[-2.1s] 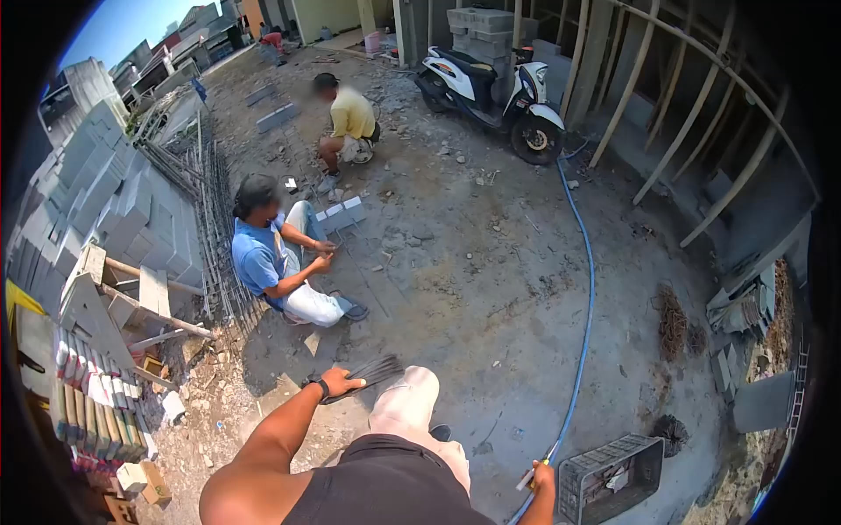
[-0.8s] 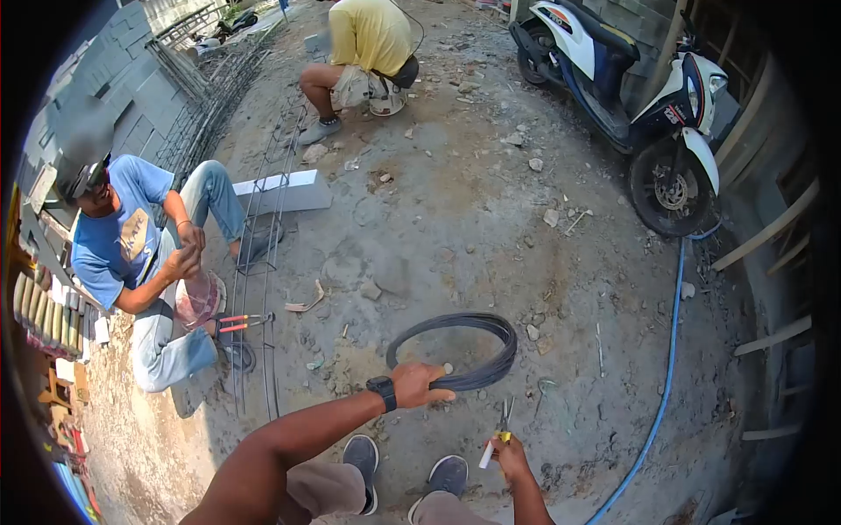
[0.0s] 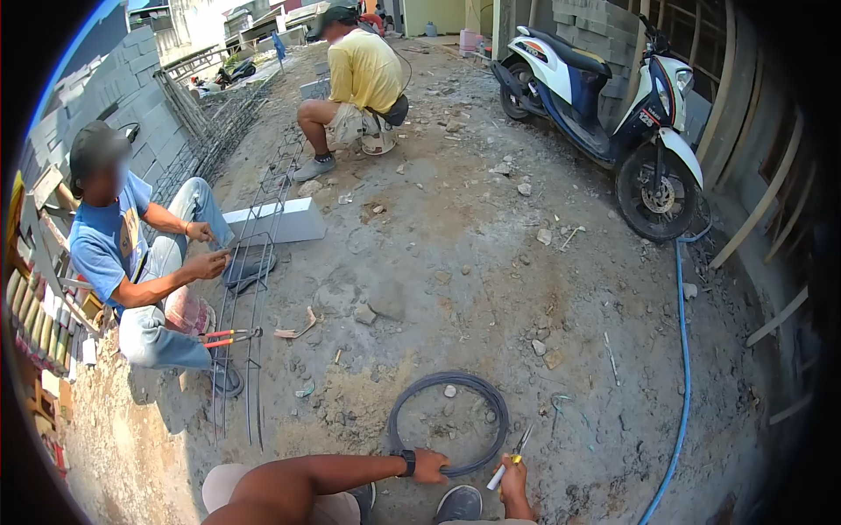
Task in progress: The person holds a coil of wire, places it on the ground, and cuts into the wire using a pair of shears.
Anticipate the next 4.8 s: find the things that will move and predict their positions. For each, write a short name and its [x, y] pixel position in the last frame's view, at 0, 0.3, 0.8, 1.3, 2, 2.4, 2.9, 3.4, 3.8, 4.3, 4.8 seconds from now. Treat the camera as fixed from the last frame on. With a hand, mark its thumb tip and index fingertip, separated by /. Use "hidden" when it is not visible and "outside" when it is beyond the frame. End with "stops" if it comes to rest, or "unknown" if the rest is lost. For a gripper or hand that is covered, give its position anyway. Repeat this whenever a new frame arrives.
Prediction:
coil of dark wire: [449, 423] [462, 414] [466, 393] [450, 374] [424, 377] [426, 380] [448, 397] [455, 399] [456, 405] [457, 398] [444, 383]
yellow-handled shears: [514, 459] [497, 456] [498, 425] [470, 439] [460, 450] [456, 450] [455, 450] [461, 462] [473, 459] [463, 461] [459, 461]
left hand: [446, 481]/[447, 468] [470, 471]/[454, 464] [480, 437]/[472, 436] [456, 381]/[443, 389] [413, 385]/[409, 383] [415, 395]/[417, 390] [440, 421]/[444, 409] [444, 423]/[459, 409] [451, 432]/[461, 416] [447, 414]/[458, 400] [441, 387]/[443, 377]
right hand: [505, 455]/[501, 458] [507, 446]/[493, 444] [492, 428]/[484, 427] [460, 448]/[455, 444] [451, 464]/[445, 453] [446, 466]/[452, 451] [447, 464]/[459, 444] [453, 475]/[463, 456] [462, 472]/[475, 457] [454, 474]/[464, 457] [449, 474]/[459, 456]

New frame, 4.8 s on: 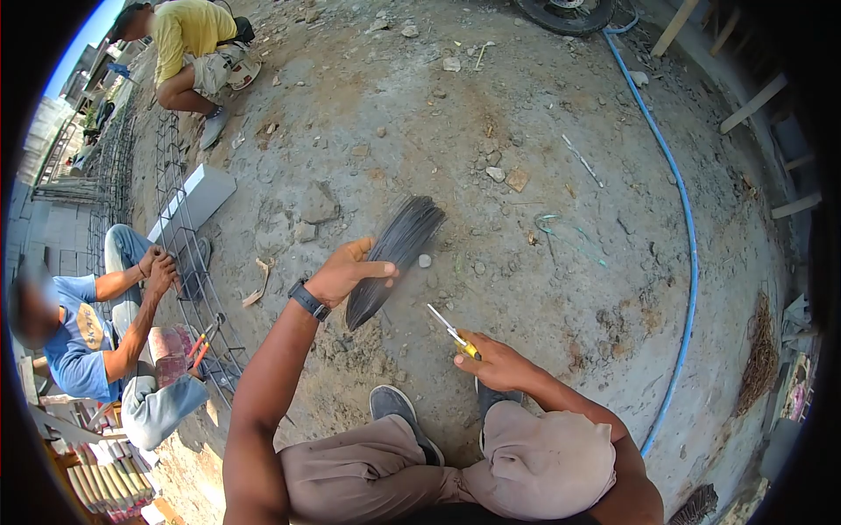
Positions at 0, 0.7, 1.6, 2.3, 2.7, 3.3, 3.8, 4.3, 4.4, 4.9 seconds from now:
coil of dark wire: [394, 260] [413, 232] [450, 253] [436, 246] [384, 218] [381, 231] [414, 244] [422, 256] [424, 259] [428, 263]
yellow-handled shears: [461, 339] [467, 335] [481, 325] [489, 324] [489, 331] [472, 331] [474, 329] [464, 329] stops
left hand: [391, 267]/[392, 253] [405, 250]/[399, 235] [435, 278]/[432, 267] [422, 259]/[418, 244] [356, 197]/[350, 211] [367, 229]/[365, 237] [399, 240]/[417, 255] [413, 292]/[419, 280] [415, 297]/[419, 287] [421, 312]/[412, 298]
right hand: [457, 360]/[459, 332] [465, 356]/[467, 333] [475, 348]/[478, 339] [484, 347]/[486, 331] [483, 351]/[485, 332] [466, 351]/[472, 329] [467, 350]/[473, 327] [458, 350]/[462, 327] stops

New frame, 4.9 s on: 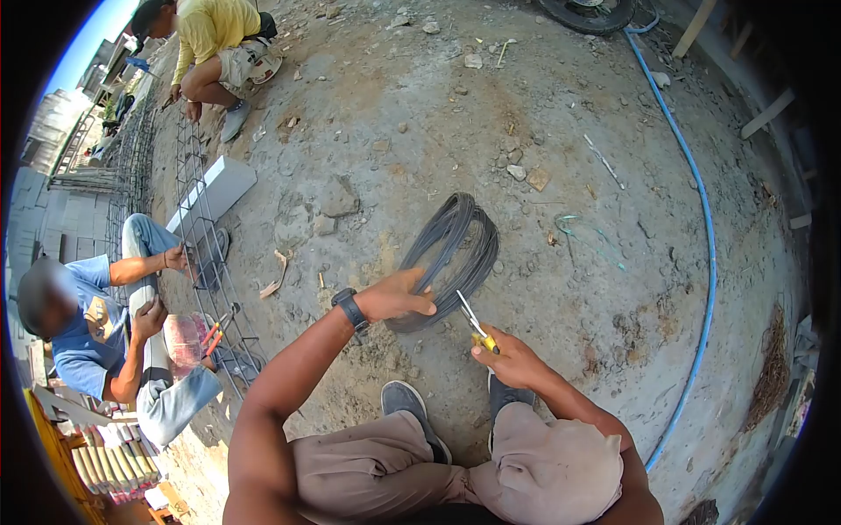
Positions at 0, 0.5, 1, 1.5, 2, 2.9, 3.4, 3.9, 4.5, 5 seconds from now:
coil of dark wire: [445, 260] [443, 262] [433, 252] [419, 242] [385, 226] [400, 238] [424, 275] [423, 279] [425, 277] [426, 271]
left hand: [436, 309]/[427, 294] [426, 316]/[433, 289] [423, 286]/[424, 267] [409, 258]/[414, 249] [358, 217]/[360, 225] [416, 262]/[409, 261] [456, 320]/[444, 309] [455, 319]/[443, 306] [453, 315]/[442, 310] [456, 310]/[441, 300]

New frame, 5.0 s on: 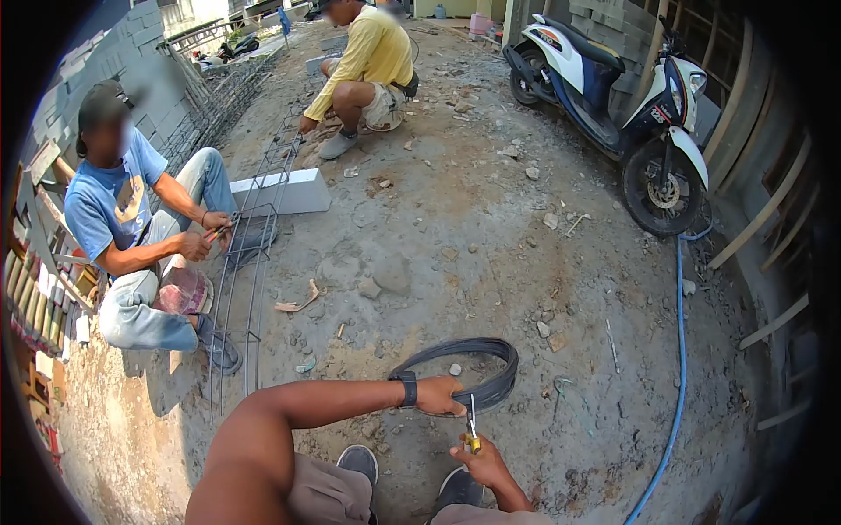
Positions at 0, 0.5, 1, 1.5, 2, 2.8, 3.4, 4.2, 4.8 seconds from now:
coil of dark wire: [455, 374] [472, 372] stops
right hand: [451, 450]/[461, 443] [449, 454]/[461, 444] [454, 447]/[462, 441] [451, 444]/[457, 437] [453, 444]/[461, 438] [454, 445]/[463, 433] [447, 445]/[459, 427] [451, 445]/[465, 424] [454, 448]/[467, 428]

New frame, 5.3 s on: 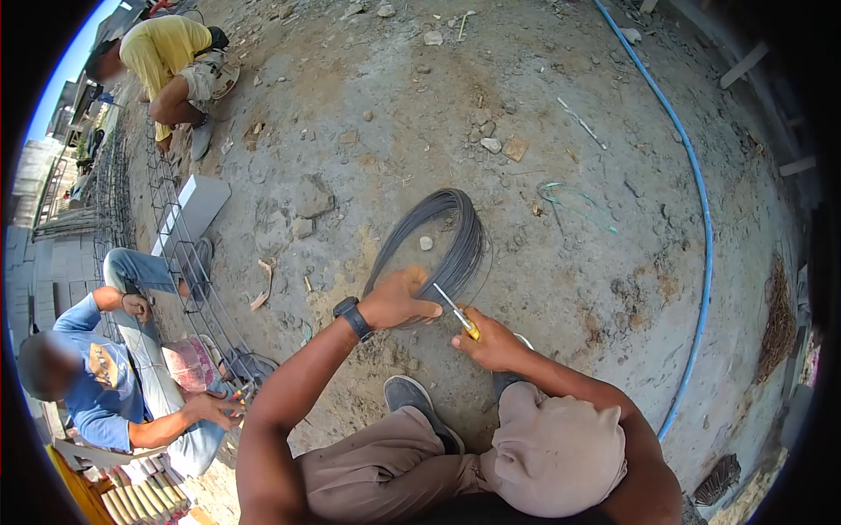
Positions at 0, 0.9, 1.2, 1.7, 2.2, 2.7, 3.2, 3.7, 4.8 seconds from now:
coil of dark wire: [426, 256] [428, 250] [426, 250] [425, 254] [425, 255] [426, 253] [423, 256] [424, 254] [407, 268]
left hand: [438, 311]/[431, 292] [442, 291]/[427, 290] [438, 294]/[427, 290] [434, 302]/[430, 288] [440, 307]/[437, 281] [435, 296]/[434, 275] [435, 305]/[430, 275] [437, 304]/[428, 273] [443, 310]/[433, 275]
right hand: [455, 342]/[460, 310] [453, 338]/[461, 309] [458, 328]/[466, 310] [454, 331]/[462, 315] [457, 345]/[467, 325] [461, 342]/[471, 324] [458, 341]/[464, 322] [462, 337]/[470, 321] [459, 336]/[462, 317]

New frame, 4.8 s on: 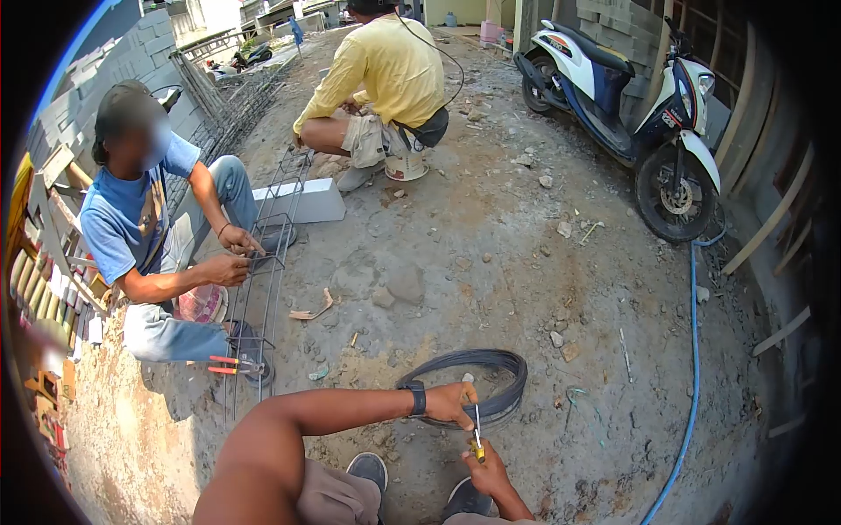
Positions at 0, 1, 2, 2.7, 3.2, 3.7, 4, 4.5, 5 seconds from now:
left hand: [470, 430]/[474, 403] [475, 431]/[467, 422] [481, 432]/[474, 427] [477, 433]/[470, 428] [481, 440]/[475, 437] [479, 443]/[468, 430] [477, 444]/[468, 428] [478, 437]/[467, 429] [475, 439]/[475, 433]
right hand: [464, 453]/[471, 443] [465, 457]/[467, 444] [479, 461]/[478, 450] [471, 464]/[478, 450] [472, 469]/[481, 464] [469, 468]/[475, 459] stops

